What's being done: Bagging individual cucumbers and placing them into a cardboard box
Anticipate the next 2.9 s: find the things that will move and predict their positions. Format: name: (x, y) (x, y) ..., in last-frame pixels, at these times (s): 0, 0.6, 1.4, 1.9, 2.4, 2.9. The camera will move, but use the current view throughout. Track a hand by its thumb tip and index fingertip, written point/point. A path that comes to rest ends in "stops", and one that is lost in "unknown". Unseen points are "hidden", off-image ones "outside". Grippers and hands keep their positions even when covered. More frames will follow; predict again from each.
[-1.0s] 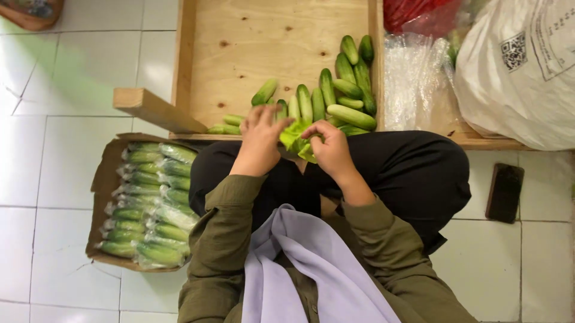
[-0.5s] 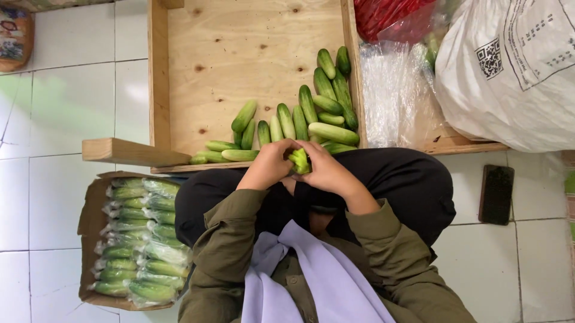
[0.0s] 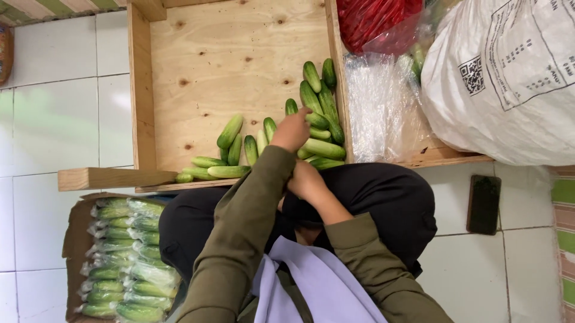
lime green cloth: (289, 189) (295, 196) (270, 176) (276, 160) (294, 148) (273, 166)
pale green cucumber: (315, 120) (312, 119) (273, 157) (275, 171) (288, 174) (273, 154)
left hand: (311, 125)/(313, 115) (324, 124)/(315, 110) (257, 155)/(271, 138) (271, 159)/(283, 146) (283, 159)/(292, 155) (267, 151)/(279, 154)
right hand: (286, 179)/(287, 168) (281, 177)/(292, 163) (268, 183)/(265, 155) (276, 162)/(282, 133) (297, 146)/(305, 120) (273, 168)/(285, 138)

